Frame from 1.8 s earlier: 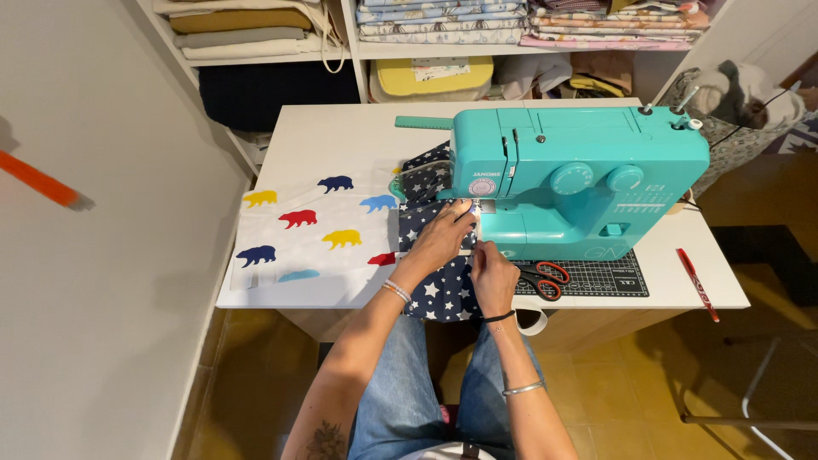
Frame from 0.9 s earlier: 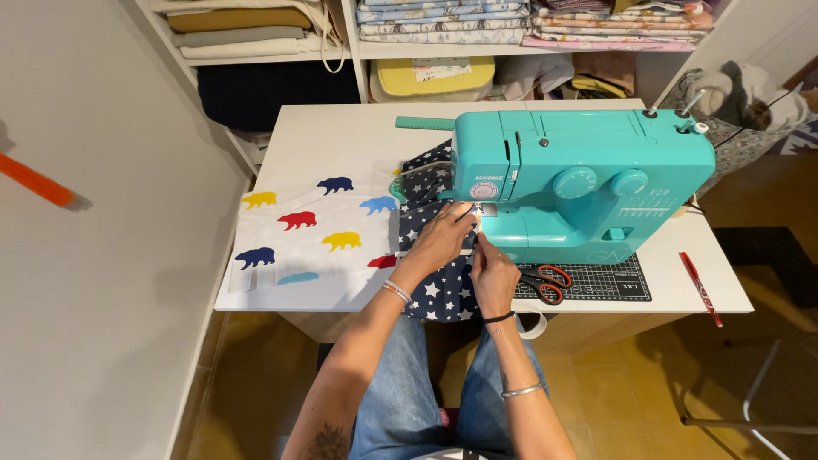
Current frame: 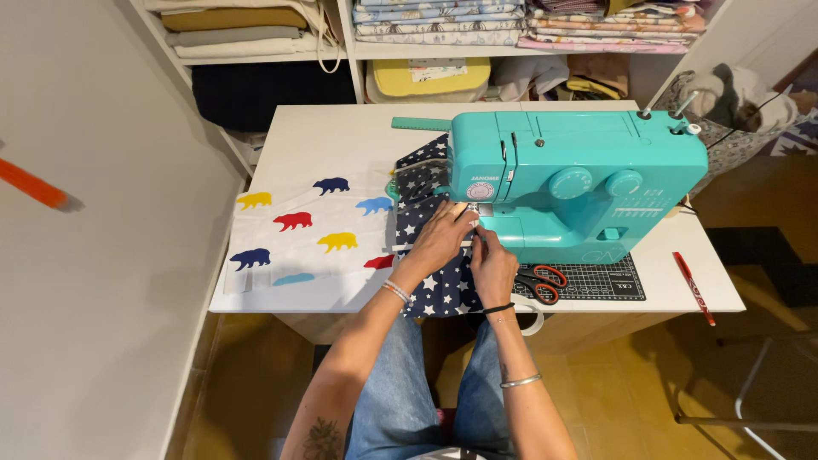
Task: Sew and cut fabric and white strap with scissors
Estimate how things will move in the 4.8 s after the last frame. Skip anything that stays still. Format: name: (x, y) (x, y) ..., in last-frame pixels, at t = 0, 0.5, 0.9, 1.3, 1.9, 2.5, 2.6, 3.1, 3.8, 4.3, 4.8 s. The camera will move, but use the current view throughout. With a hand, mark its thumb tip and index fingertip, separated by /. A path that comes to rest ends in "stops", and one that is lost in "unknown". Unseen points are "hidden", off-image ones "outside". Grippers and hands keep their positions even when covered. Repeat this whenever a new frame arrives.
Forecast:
navy star-print fabric piece with gray reverse: (422, 225) (425, 219) (424, 221) (426, 219) (429, 219) (443, 221) (444, 220) (446, 219) (455, 219) (444, 208) (444, 207)
white strap roll: (528, 314) (531, 311) (530, 309) (532, 306) (536, 307) (539, 305) (542, 304) (541, 302) (542, 300) stops
green pin dish: (395, 190) (395, 190) (395, 190) (395, 190) (395, 190) (401, 186) (406, 185) (419, 186) (365, 197) stops
left hand: (473, 225)/(477, 214) (474, 224)/(477, 212) (476, 224)/(474, 215) (478, 224)/(469, 223) (474, 233)/(479, 223) (384, 187)/(388, 188) (394, 186)/(396, 188) (415, 204)/(393, 160) (438, 209)/(445, 200) (481, 221)/(492, 215) (482, 222)/(489, 221)
right hand: (478, 238)/(478, 228) (486, 238)/(484, 233) (480, 230)/(485, 233) (486, 228)/(492, 229) (486, 241)/(491, 240) (489, 228)/(490, 231) (495, 228)/(494, 231) (496, 229)/(501, 220) (493, 238)/(497, 226) (491, 240)/(491, 239) (492, 240)/(490, 228)

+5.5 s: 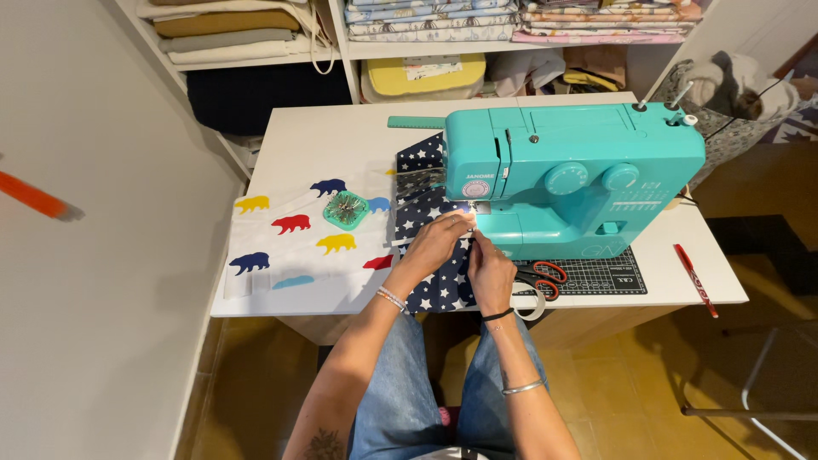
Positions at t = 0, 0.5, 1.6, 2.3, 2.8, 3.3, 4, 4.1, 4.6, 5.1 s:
white strap roll: (528, 302) (528, 299) (495, 281) (487, 297) (520, 294) (518, 293) (515, 290) (515, 290) (513, 287) (469, 283)
left hand: (467, 229)/(474, 228) (462, 227)/(470, 225) (472, 235)/(470, 231) (469, 269)/(466, 255) (453, 237)/(474, 222) (455, 230)/(475, 229) (454, 229)/(472, 222) (455, 229)/(473, 221) (455, 227)/(470, 218) (463, 234)/(467, 221)
right hand: (476, 245)/(474, 233) (475, 239)/(473, 230) (486, 256)/(487, 245) (474, 263)/(468, 251) (478, 244)/(478, 242) (477, 246)/(476, 235) (473, 241)/(472, 227) (473, 239)/(473, 226) (472, 235)/(473, 229) (470, 229)/(471, 226)

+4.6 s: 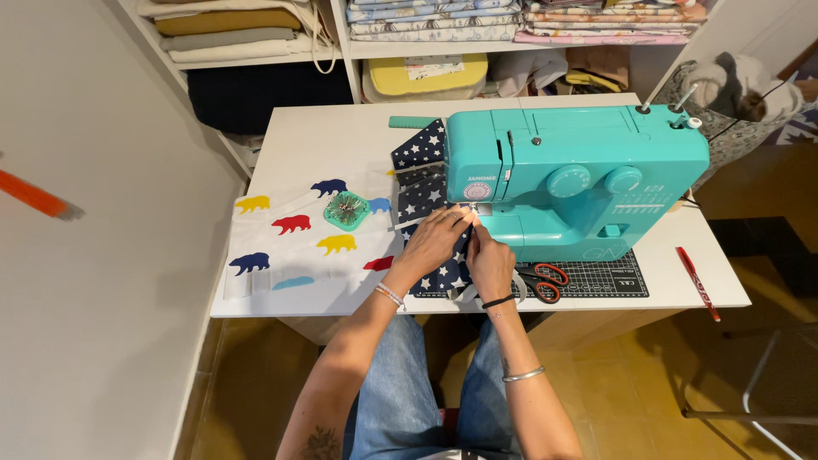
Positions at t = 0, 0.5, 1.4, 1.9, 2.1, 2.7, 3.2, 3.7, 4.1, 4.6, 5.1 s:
white strap roll: (515, 289) (471, 285) (463, 284) (460, 284) (460, 284) (460, 286) (456, 281) (457, 282) stops
left hand: (457, 229)/(473, 219) (466, 235)/(470, 223) (466, 231)/(470, 219) (461, 227)/(472, 216) (461, 227)/(472, 215) (462, 228)/(473, 216) (471, 225)/(474, 211) (473, 226)/(472, 215) (476, 229)/(477, 214) (471, 252)/(473, 233) (466, 243)/(475, 236)
right hand: (475, 237)/(475, 230) (472, 230)/(474, 227) (478, 237)/(479, 229) (477, 243)/(476, 236) (477, 244)/(475, 234) (478, 243)/(475, 230) (477, 241)/(476, 228) (481, 246)/(479, 238) (478, 248)/(481, 245) (483, 250)/(483, 246) (478, 254)/(477, 249)

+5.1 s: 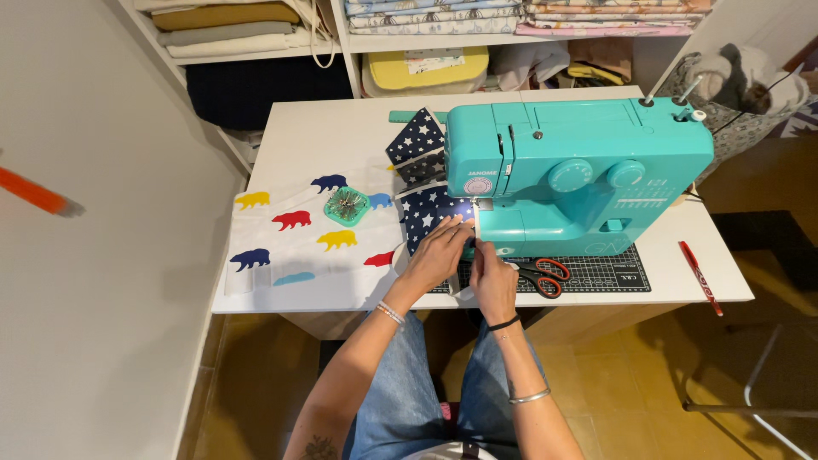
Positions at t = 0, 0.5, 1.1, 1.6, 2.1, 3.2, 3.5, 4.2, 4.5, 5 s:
navy star-print fabric piece with gray reverse: (426, 192) (424, 189) (422, 186) (421, 185) (421, 183) (420, 180) stops
white strap roll: (459, 286) (458, 285) (455, 280) (445, 276) (442, 274) (437, 272) (436, 272) stops
left hand: (466, 240)/(475, 233) (460, 234)/(478, 226) (471, 231)/(472, 222) (472, 229)/(469, 216) (473, 226)/(472, 215) (464, 228)/(465, 224) (465, 225)/(465, 222) (465, 220)/(465, 215) (466, 219)/(466, 210) (464, 215)/(463, 206)
right hand: (479, 252)/(477, 247) (477, 254)/(476, 241) (477, 249)/(475, 234) (477, 246)/(476, 238) (479, 241)/(474, 238) (477, 237)/(473, 234) (476, 235)/(473, 233) stops

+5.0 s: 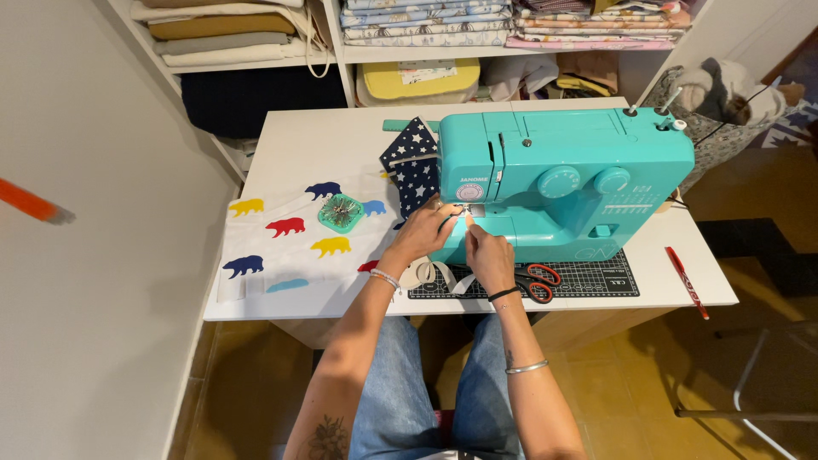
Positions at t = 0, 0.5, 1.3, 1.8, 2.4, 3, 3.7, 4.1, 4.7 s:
navy star-print fabric piece with gray reverse: (414, 183) (414, 181) (407, 179) (400, 197) (403, 176) (402, 171) (397, 175) (382, 191) (390, 194)
white strap roll: (424, 273) (426, 272) (426, 281) (426, 281) (426, 281) (426, 281) (404, 269) (397, 275) (395, 277)
red and black scissors: (521, 279) (521, 279) (521, 279) (521, 279) (521, 279) (521, 279) (507, 276) (506, 283) (466, 309)
left hand: (457, 220)/(456, 212) (457, 216)/(460, 208) (446, 219)/(454, 207) (444, 234)/(434, 244) (445, 221)/(436, 208) (440, 204)/(448, 185) (395, 207)/(391, 208) (373, 215)/(365, 218) (385, 204)/(385, 208)
right hand: (468, 235)/(467, 233) (468, 233)/(469, 229) (617, 193)/(611, 203) (665, 145)/(643, 152) (583, 215)/(572, 228) (482, 194)/(480, 184) (525, 283)/(514, 274) (528, 297)/(515, 282) (481, 342)/(470, 307)

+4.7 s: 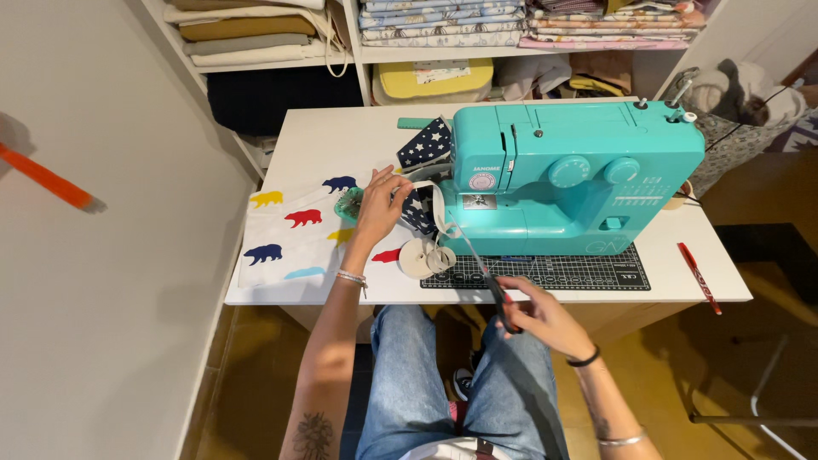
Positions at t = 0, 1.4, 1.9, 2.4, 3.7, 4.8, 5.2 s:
navy star-print fabric piece with gray reverse: (419, 176) (422, 167) (420, 166) (369, 213) (351, 222) stops
red and black scissors: (492, 284) (426, 213) (426, 218) (415, 238) (355, 198) (382, 203) (375, 209)
left hand: (414, 185)/(413, 190) (420, 193)/(421, 198) (413, 194)/(414, 198) (304, 198)/(293, 208) (345, 189)/(346, 186) (329, 214)/(343, 203) (344, 163)/(346, 158)
right hand: (505, 318)/(494, 285) (419, 250)/(417, 231) (417, 254)/(420, 231) (420, 277)/(417, 251) (374, 220)/(369, 223) (392, 238)/(388, 212) (383, 246)/(390, 212)

